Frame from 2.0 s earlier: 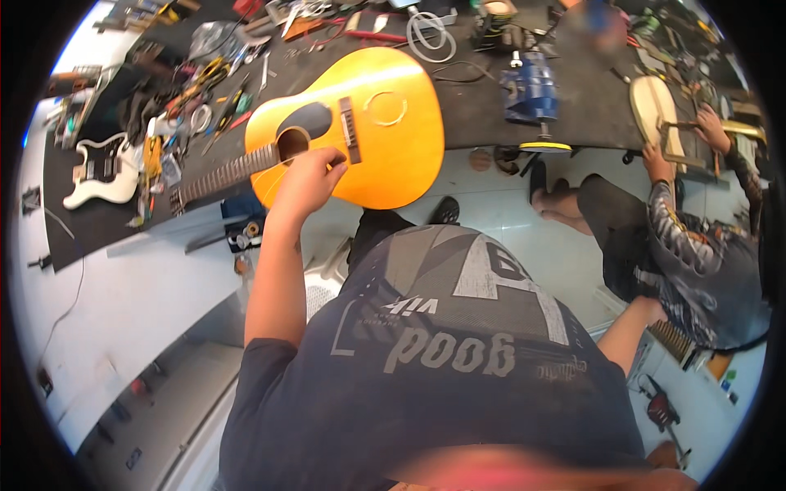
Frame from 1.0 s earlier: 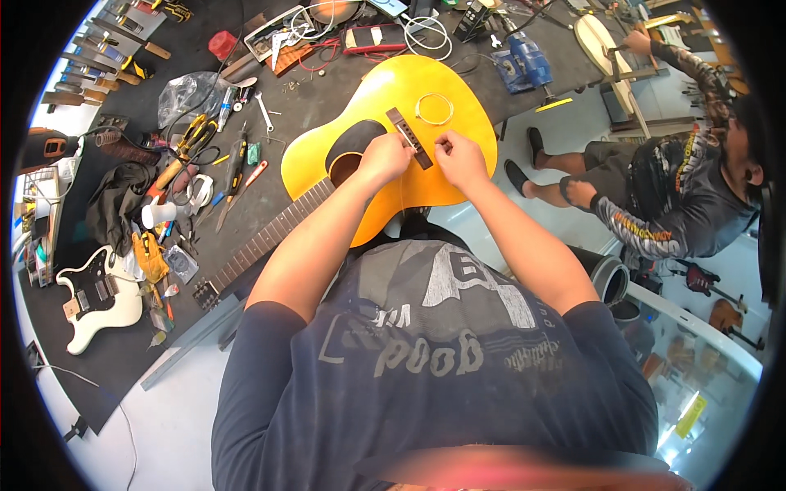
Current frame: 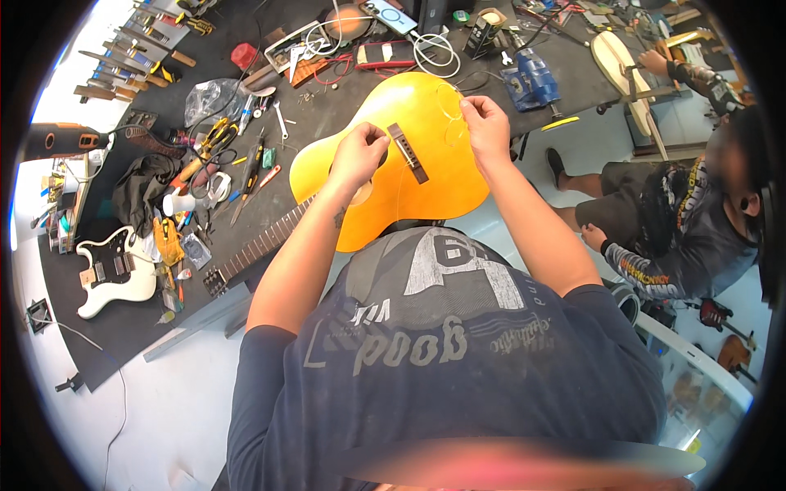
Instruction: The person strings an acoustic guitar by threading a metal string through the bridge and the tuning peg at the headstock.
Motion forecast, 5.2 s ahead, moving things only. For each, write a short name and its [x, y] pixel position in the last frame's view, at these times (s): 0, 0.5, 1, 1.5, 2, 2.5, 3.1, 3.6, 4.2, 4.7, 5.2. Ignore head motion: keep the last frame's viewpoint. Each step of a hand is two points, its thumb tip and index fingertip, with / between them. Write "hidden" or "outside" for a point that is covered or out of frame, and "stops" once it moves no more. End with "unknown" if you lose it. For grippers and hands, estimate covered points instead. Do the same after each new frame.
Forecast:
bronze guitar string: [453, 106] [429, 108] [398, 95] [402, 112] [385, 112] [352, 114] [346, 142] [347, 155] [347, 164] [354, 179] [359, 202]
thin coiled guitar string: [453, 112] [437, 112] [426, 125] hidden hidden hidden hidden hidden hidden hidden hidden
left hand: [388, 139]/[383, 141] [417, 109]/[421, 108] [385, 101]/[393, 101] [384, 118]/[396, 120] [370, 132]/[385, 133] [340, 150]/[357, 148] [324, 163]/[337, 160] [309, 156]/[319, 153] [321, 165]/[331, 164] [330, 177]/[333, 172] [336, 183]/[339, 178]
right hand: [463, 97]/[460, 99] [452, 103]/[447, 100] [439, 129]/[445, 113] [420, 101]/[424, 87] [407, 113]/[406, 109] [380, 141]/[393, 107] [375, 144]/[373, 138] [372, 158]/[368, 153] [360, 153]/[354, 133] [359, 163]/[352, 131] [349, 191]/[339, 150]

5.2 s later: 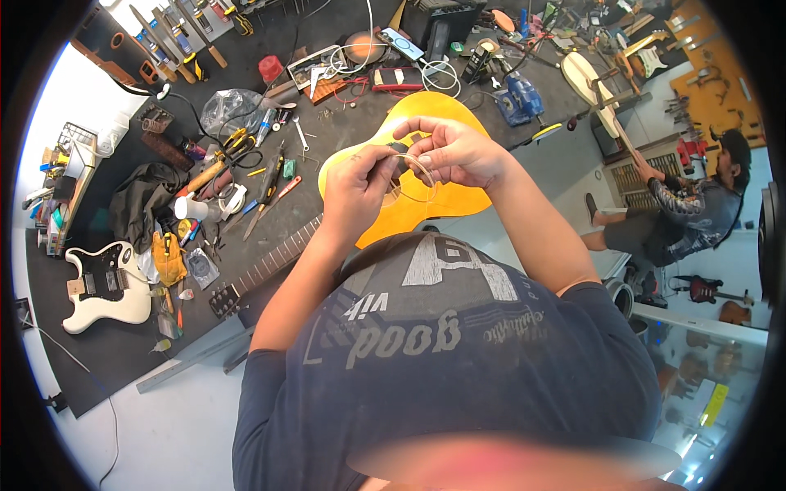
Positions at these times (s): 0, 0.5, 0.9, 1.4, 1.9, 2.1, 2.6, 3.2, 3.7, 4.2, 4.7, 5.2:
bronze guitar string: [413, 177] [411, 169] [409, 168] [411, 167] [408, 164] [411, 168] [408, 180] [407, 168] [394, 165] [436, 184] [532, 192] [599, 223]
left hand: [393, 158]/[395, 154] [387, 156]/[389, 153] [385, 159]/[390, 157] [384, 158]/[391, 159] [377, 150]/[384, 154] [384, 155]/[389, 157] [388, 158]/[393, 161] [381, 153]/[387, 157] [372, 154]/[377, 154] [418, 164]/[420, 168] [515, 190]/[525, 182] [568, 234]/[584, 215]
right hand: [417, 156]/[395, 130] [433, 135]/[415, 130] [430, 140]/[423, 146] [452, 134]/[440, 151] [463, 139]/[436, 133] [448, 133]/[434, 131] [437, 148]/[430, 150] [433, 151]/[419, 141] [434, 148]/[420, 152] [440, 172]/[438, 172] [558, 190]/[551, 188] [607, 223]/[603, 225]

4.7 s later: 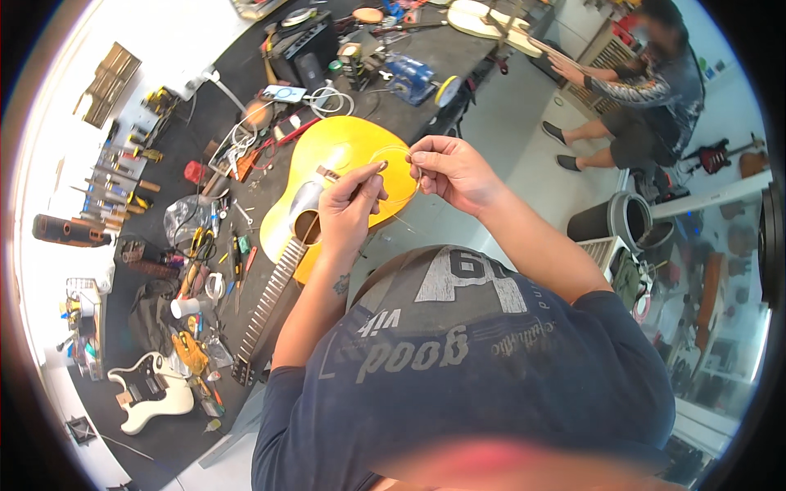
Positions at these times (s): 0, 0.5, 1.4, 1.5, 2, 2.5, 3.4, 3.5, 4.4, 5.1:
bronze guitar string: [394, 168] [513, 152] [517, 162] [528, 159] [519, 138] [499, 193] [493, 165] [497, 152] [522, 161] [512, 172]
left hand: [376, 176]/[383, 163] [470, 185]/[474, 155] [482, 150]/[488, 157] [486, 151]/[491, 158] [461, 143]/[465, 145] [446, 147]/[451, 148] [492, 191]/[490, 187] [489, 197]/[486, 192] [487, 183]/[479, 164] [519, 141]/[529, 148]
right hand: [420, 149]/[412, 152] [525, 146]/[521, 151] [557, 158]/[548, 158] [579, 165]/[567, 157] [579, 163]/[574, 158] [565, 182]/[563, 181] [507, 148]/[506, 152] [506, 149]/[505, 157] [525, 151]/[513, 163] [507, 191]/[500, 193]

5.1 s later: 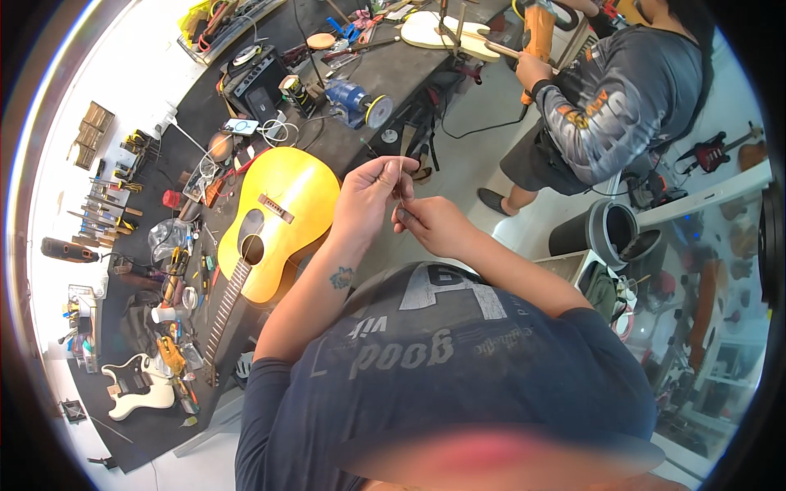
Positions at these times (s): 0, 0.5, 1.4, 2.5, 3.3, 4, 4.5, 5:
bronze guitar string: [400, 190] [400, 179] [376, 219] [296, 269] [319, 245] [318, 262] [326, 254] [332, 250]
left hand: [394, 158]/[414, 163] [385, 194]/[398, 205] [339, 235]/[348, 236] [234, 295]/[240, 297] [269, 217]/[271, 221] [274, 223]/[276, 226] [283, 213]/[282, 217] [279, 220]/[279, 227]
right hand: [401, 210]/[399, 212] [418, 170]/[410, 160] [352, 215]/[351, 210] [235, 275]/[237, 273] [299, 196]/[302, 197] stops

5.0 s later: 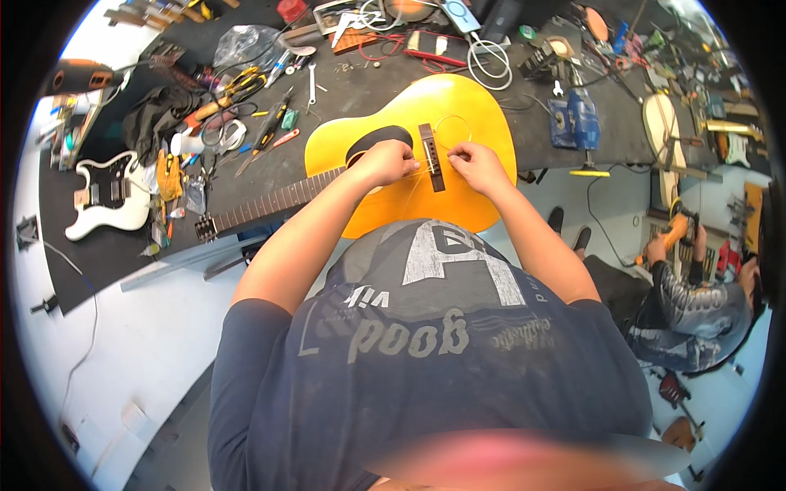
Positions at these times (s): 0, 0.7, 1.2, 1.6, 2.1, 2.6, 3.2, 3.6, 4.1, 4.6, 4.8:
dark bridge pin: hidden hidden hidden [216, 172] [319, 158] [484, 146] [443, 153] stops
left hand: [417, 164]/[407, 163] [243, 181]/[244, 181] [219, 175]/[220, 176] [219, 174]/[222, 176] [313, 156]/[327, 150] [413, 130]/[409, 128] [424, 154]/[417, 159] [427, 153]/[423, 156] stops
right hand: [452, 157]/[450, 155] [450, 174]/[449, 172] [452, 216]/[452, 213] [433, 211]/[434, 208] [329, 175]/[329, 158] [490, 150]/[490, 143] [448, 157]/[450, 154] [445, 157]/[446, 154] stops

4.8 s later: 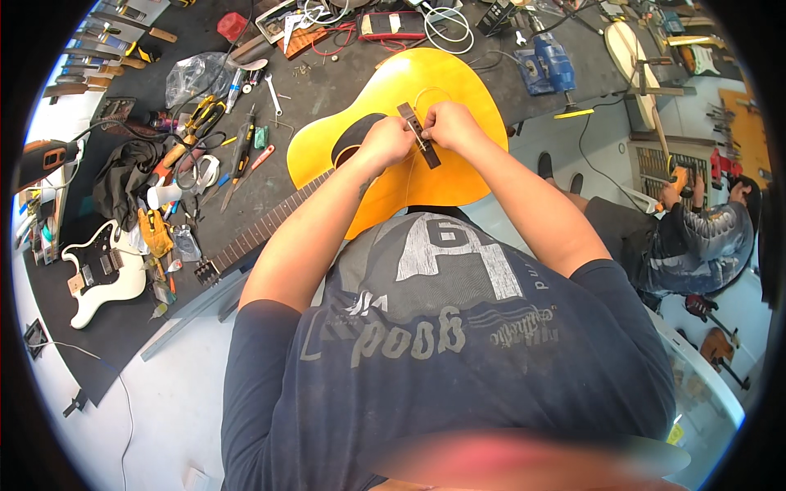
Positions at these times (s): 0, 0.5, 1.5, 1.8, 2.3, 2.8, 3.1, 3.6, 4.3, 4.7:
dark bridge pin: hidden hidden hidden hidden hidden [395, 145] [443, 123] [423, 129] stops
left hand: [412, 131]/[407, 134] [414, 133]/[406, 139] [211, 202]/[211, 202] [216, 197]/[217, 204] [238, 164]/[243, 168] [389, 143]/[389, 138] [399, 121]/[397, 121] [412, 132]/[402, 134] [412, 127]/[408, 128] [412, 124]/[407, 126]
right hand: [426, 133]/[429, 127] [434, 127]/[435, 122] [448, 120]/[453, 121] [465, 146]/[470, 146] [435, 148]/[438, 146] [404, 141]/[402, 138] [448, 119]/[448, 117] [426, 124]/[428, 125] stops

